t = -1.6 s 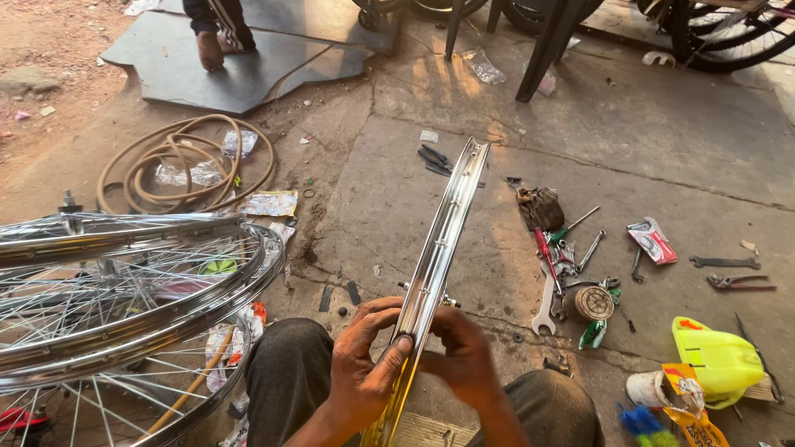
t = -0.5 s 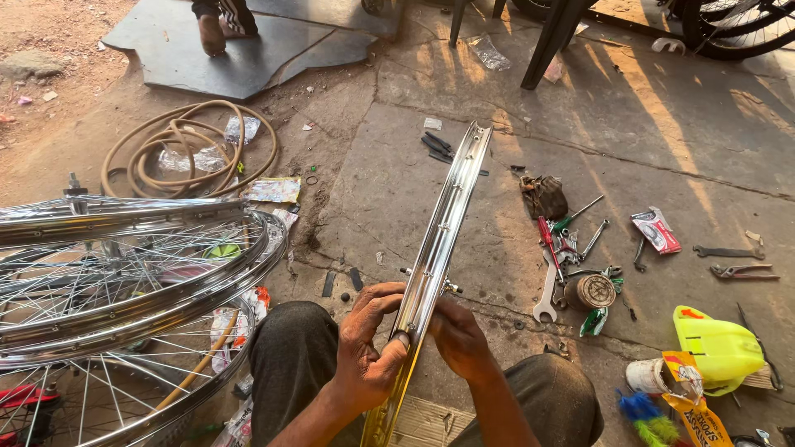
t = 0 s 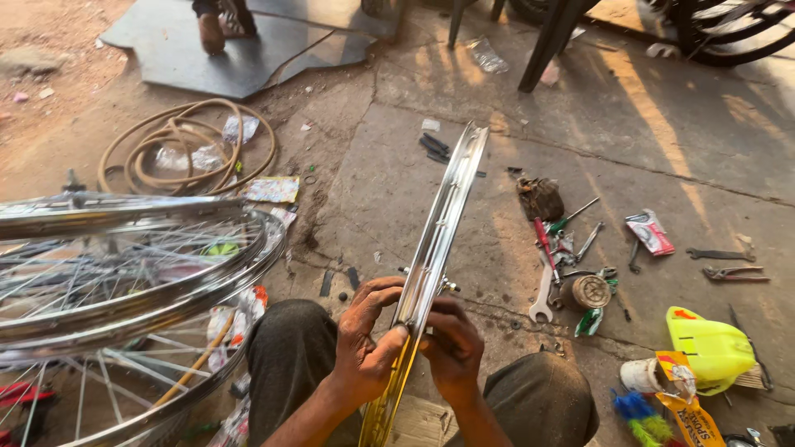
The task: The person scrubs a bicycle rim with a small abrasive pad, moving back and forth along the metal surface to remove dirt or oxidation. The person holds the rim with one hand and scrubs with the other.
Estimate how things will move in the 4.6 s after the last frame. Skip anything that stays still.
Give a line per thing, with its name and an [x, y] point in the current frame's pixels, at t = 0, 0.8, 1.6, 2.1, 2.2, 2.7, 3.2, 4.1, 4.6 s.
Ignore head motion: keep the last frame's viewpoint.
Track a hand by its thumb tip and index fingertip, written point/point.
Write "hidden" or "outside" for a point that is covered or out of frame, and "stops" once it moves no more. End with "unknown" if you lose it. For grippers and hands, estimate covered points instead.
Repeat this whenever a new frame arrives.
chrome spoked bicycle wheel rim: [427, 273] [466, 270] [467, 279] [459, 298] [460, 299] [458, 298] [469, 288] [476, 277] [466, 277]
left hand: [402, 330]/[409, 290] [447, 323]/[455, 319] [423, 339]/[445, 338] [416, 346]/[444, 392] [421, 367]/[444, 372] [425, 362]/[449, 364] [430, 344]/[452, 375] [459, 404]/[437, 340] [440, 339]/[435, 309]
right hand: [421, 342]/[420, 323] [449, 315]/[453, 306] [444, 336]/[438, 322] [439, 355]/[435, 345] [440, 360]/[435, 351] [441, 353]/[439, 331] [439, 347]/[436, 331] [441, 353]/[441, 329] [448, 344]/[442, 332]

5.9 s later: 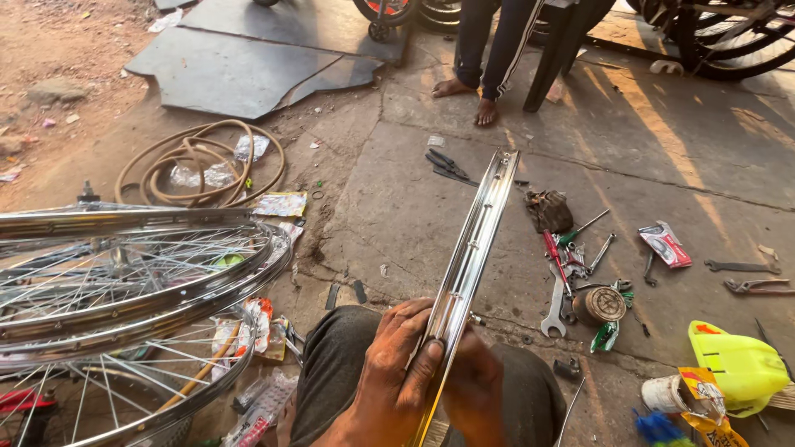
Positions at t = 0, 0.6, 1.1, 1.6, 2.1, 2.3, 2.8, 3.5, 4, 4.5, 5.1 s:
left hand: [436, 342]/[440, 308] [435, 342]/[441, 308] [443, 346]/[446, 312] [438, 350]/[441, 313] [439, 352]/[435, 321] [435, 359]/[434, 316] [438, 337]/[437, 312] [437, 340]/[421, 361] [444, 350]/[438, 316] [460, 313]/[459, 300] [432, 353]/[433, 314]
right hand: [449, 362]/[451, 347] [452, 376]/[453, 360] [456, 364]/[459, 337] [464, 361]/[466, 346] [459, 361]/[460, 352] [457, 360]/[458, 353] [450, 357]/[452, 345] [433, 349]/[435, 338] [462, 352]/[460, 339] [466, 341]/[462, 333] [448, 350]/[443, 334]

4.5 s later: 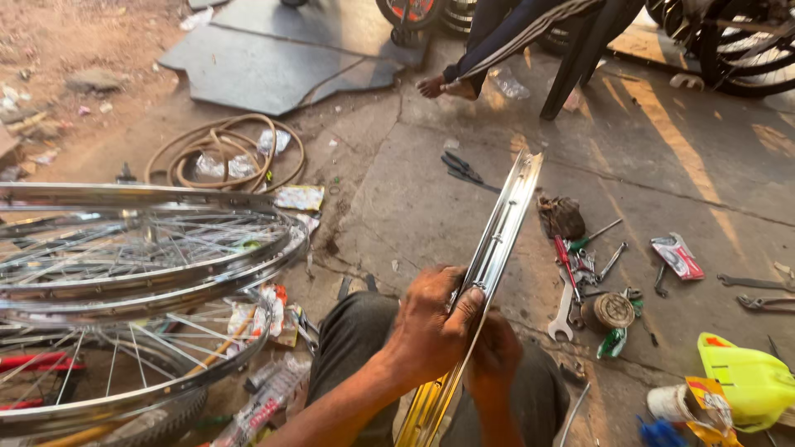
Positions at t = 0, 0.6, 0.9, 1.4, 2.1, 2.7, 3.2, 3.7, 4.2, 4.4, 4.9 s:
chrome spoked bicycle wheel rim: [479, 288] [460, 282] [466, 280] [458, 280] [457, 281] [471, 283] [475, 286] [470, 284] [452, 276] [452, 275] [460, 275]
left hand: [471, 296]/[469, 285] [442, 330]/[445, 294] [443, 324]/[448, 290] [438, 317]/[442, 287] [440, 320]/[446, 291] [453, 332]/[462, 302] [460, 330]/[462, 300] [453, 330]/[459, 299] [438, 321]/[446, 293] stops
right hand: [474, 330]/[470, 322] [456, 336]/[452, 320] [475, 344]/[460, 330] [447, 338]/[450, 317] [451, 353]/[453, 337] [448, 350]/[462, 324] [445, 337]/[452, 323] [431, 343]/[432, 333] [433, 333]/[433, 304] [455, 353]/[458, 321] [441, 350]/[446, 331]

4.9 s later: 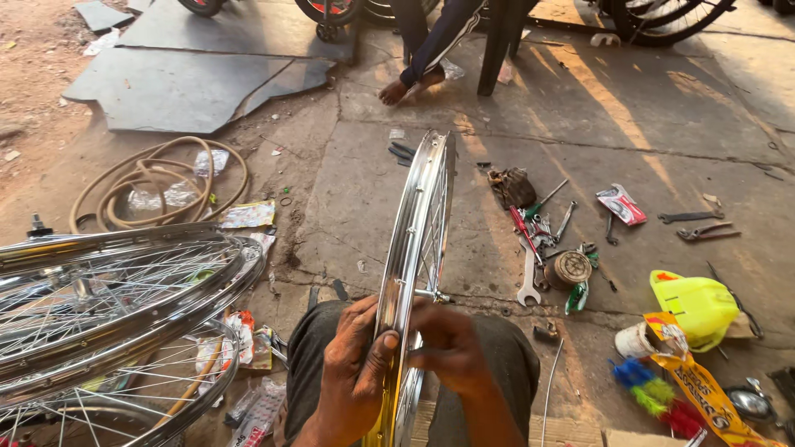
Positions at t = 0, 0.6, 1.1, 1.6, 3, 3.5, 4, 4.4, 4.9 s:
chrome spoked bicycle wheel rim: [404, 279] [404, 285] [403, 288] [420, 285] [413, 284] stops
left hand: [391, 333]/[395, 304] [394, 335]/[395, 303] [391, 335]/[394, 303] [405, 337]/[402, 302] [399, 336]/[399, 308] [402, 340]/[401, 309] [406, 344]/[402, 309] [399, 348]/[399, 314] [402, 356]/[398, 317]
right hand: [399, 357]/[401, 337] [389, 338]/[392, 332] [390, 349]/[384, 326] [405, 339]/[404, 332] [415, 362]/[415, 345] [434, 355]/[437, 340] [417, 371]/[405, 341] [417, 369]/[412, 356] [424, 358]/[420, 342]

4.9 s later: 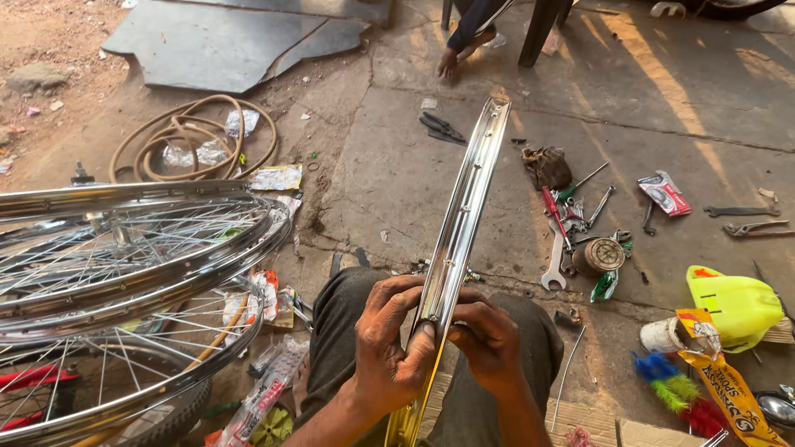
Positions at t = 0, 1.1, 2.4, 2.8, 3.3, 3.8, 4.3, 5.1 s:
chrome spoked bicycle wheel rim: [447, 263] [438, 258] [450, 260] [463, 262] [450, 266] [457, 264] [451, 249] [447, 253]
left hand: [430, 328]/[429, 289] [420, 315]/[427, 278] [428, 318]/[423, 312] [437, 321]/[419, 334] [438, 310]/[428, 320] [442, 291]/[440, 258] [436, 288]/[435, 256] [430, 293]/[431, 261]
right hand: [449, 333]/[447, 316] [422, 328]/[430, 289] [459, 311]/[448, 301] [440, 330]/[464, 304] [457, 323]/[439, 306] [450, 273]/[437, 276] [450, 277]/[432, 276] [446, 291]/[441, 272]

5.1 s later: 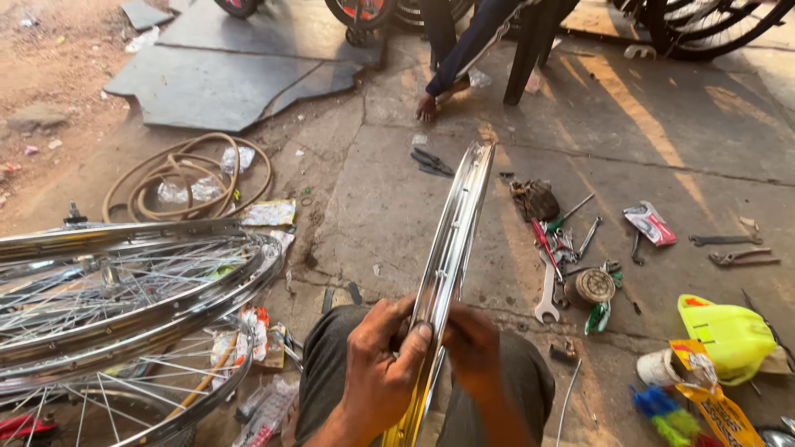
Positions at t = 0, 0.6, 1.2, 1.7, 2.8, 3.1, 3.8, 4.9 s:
left hand: [421, 331]/[422, 297] [439, 287]/[446, 281] [428, 322]/[457, 318] [439, 303]/[453, 336] [430, 323]/[433, 295] [429, 321]/[431, 292] [439, 332]/[441, 296] [430, 330]/[432, 297]
right hand: [437, 326]/[432, 306] [458, 328]/[456, 313] [445, 324]/[441, 316] [464, 350]/[443, 315] [420, 325]/[427, 318] [446, 351]/[446, 334] [426, 333]/[430, 318] [435, 357]/[432, 327]

